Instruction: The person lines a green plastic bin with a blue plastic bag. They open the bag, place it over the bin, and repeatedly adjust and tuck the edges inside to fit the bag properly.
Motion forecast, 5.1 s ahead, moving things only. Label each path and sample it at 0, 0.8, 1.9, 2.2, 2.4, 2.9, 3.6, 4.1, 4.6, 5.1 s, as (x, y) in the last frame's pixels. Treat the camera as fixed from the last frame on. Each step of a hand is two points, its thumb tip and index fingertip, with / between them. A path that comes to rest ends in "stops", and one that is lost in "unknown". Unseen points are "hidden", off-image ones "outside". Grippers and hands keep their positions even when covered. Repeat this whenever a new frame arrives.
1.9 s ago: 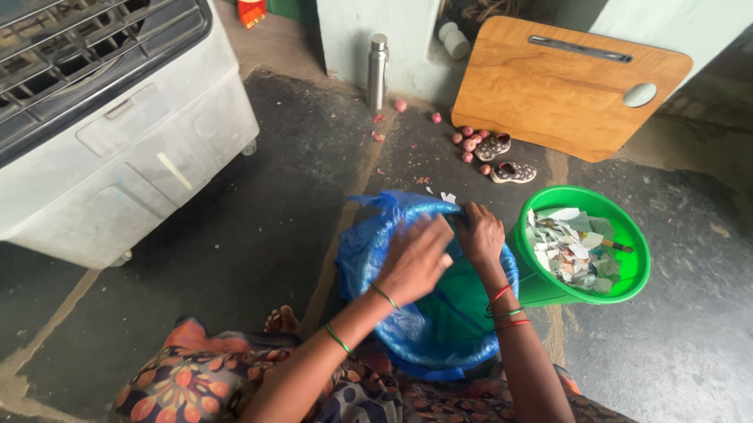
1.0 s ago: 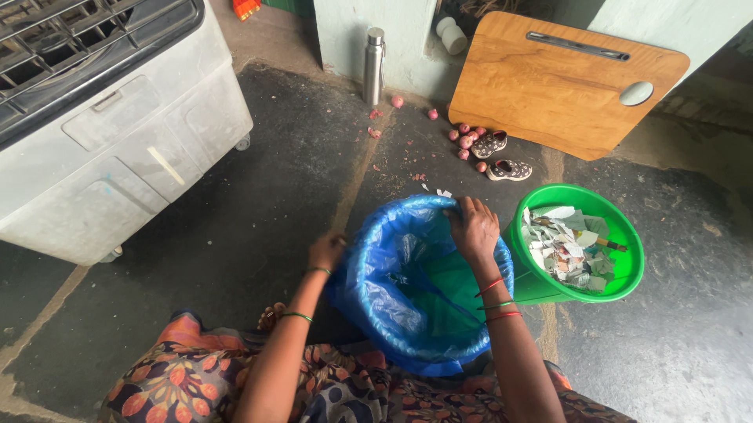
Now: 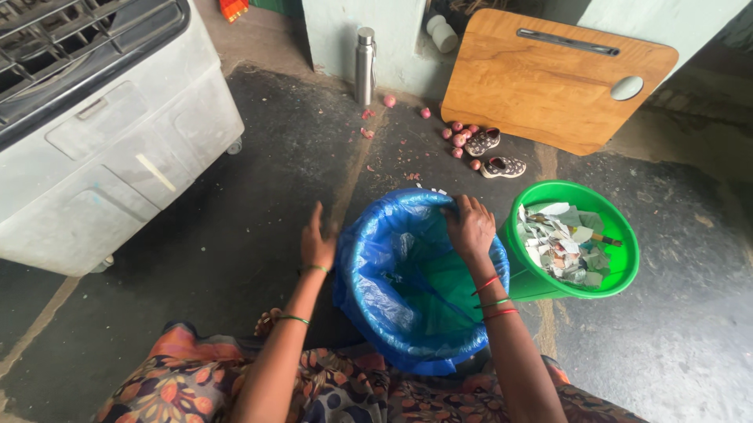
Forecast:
blue plastic bag: (420, 280) (427, 283) (433, 287) (432, 286) (433, 284) (432, 285) (432, 282) (429, 281) (408, 227) (406, 196)
green plastic bin with blue liner: (426, 282) (435, 287) (443, 291) (443, 289) (444, 288) (442, 288) (441, 285) (438, 282) (400, 221) (397, 191)
left hand: (336, 224)/(317, 203) (387, 238)/(385, 223) (407, 244)/(405, 226) (406, 245)/(402, 224) (406, 243)/(400, 221) (406, 243)/(402, 224) (400, 243)/(394, 220) (393, 242)/(388, 221) (333, 217)/(327, 210) (333, 216)/(327, 212)
right hand: (443, 209)/(456, 203) (394, 272)/(386, 264) (429, 266)/(426, 269) (404, 275)/(405, 267) (414, 275)/(416, 275) (425, 266)/(426, 272) (418, 252)/(425, 232) (413, 284)/(414, 283) (480, 187)/(493, 159) (501, 183)/(491, 172)

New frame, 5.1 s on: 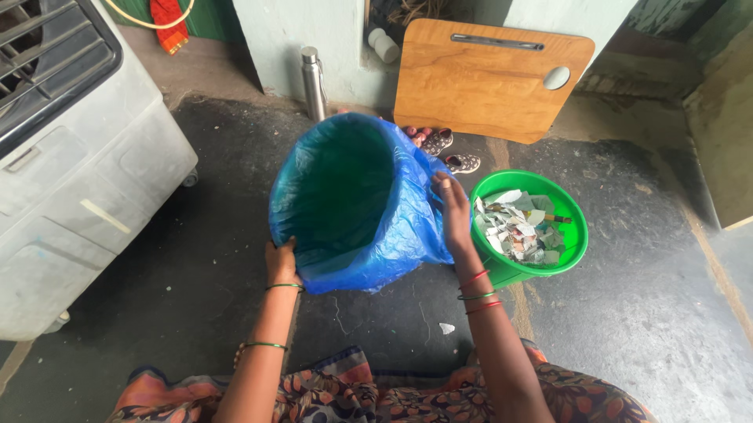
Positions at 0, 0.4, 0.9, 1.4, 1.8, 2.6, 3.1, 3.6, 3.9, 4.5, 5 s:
blue plastic bag: (362, 206) (362, 211) (367, 232) (371, 242) (370, 244) (376, 242) (311, 236) (314, 235) (333, 233) (343, 238) (366, 243)
green plastic bin with blue liner: (353, 202) (349, 209) (363, 228) (372, 236) (371, 236) (374, 231) (310, 234) (310, 231) (329, 227) (340, 231) (372, 230)
left hand: (293, 237)/(287, 234) (288, 241)/(282, 237) (304, 241)/(295, 241) (280, 248)/(278, 247) (321, 266)/(318, 265) (419, 287)/(411, 261) (264, 256)/(257, 234) (275, 249)/(273, 225) (291, 247)/(298, 223) (316, 250)/(328, 234) (318, 261)/(335, 239)
right hand: (447, 181)/(438, 171) (466, 172)/(461, 169) (443, 193)/(432, 201) (463, 204)/(466, 200) (441, 234)/(426, 229) (450, 221)/(441, 216) (439, 215)/(429, 209) (367, 247)/(365, 238) (367, 245)/(366, 243) (433, 212)/(433, 206) (438, 233)/(440, 208)

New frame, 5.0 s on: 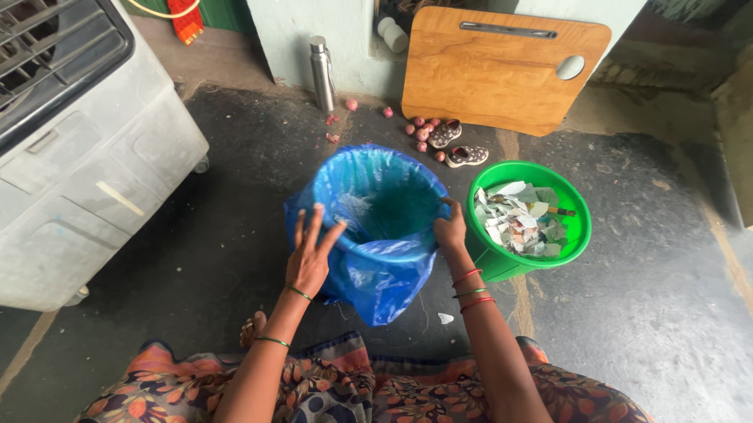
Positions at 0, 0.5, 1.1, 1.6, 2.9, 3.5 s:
blue plastic bag: (369, 229) (373, 229) (364, 231) (366, 223) (388, 230) (363, 240)
green plastic bin with blue liner: (375, 217) (379, 218) (370, 219) (371, 215) (396, 233) (368, 239)
left hand: (321, 244)/(338, 223) (320, 256)/(310, 234) (394, 270)/(391, 253) (351, 260)/(359, 260) (394, 293)/(393, 299) (390, 310)/(395, 303)
right hand: (441, 223)/(445, 198) (446, 226)/(446, 201) (434, 229)/(436, 204) (423, 228)/(424, 204) (398, 212)/(390, 212) (362, 238)/(367, 209)

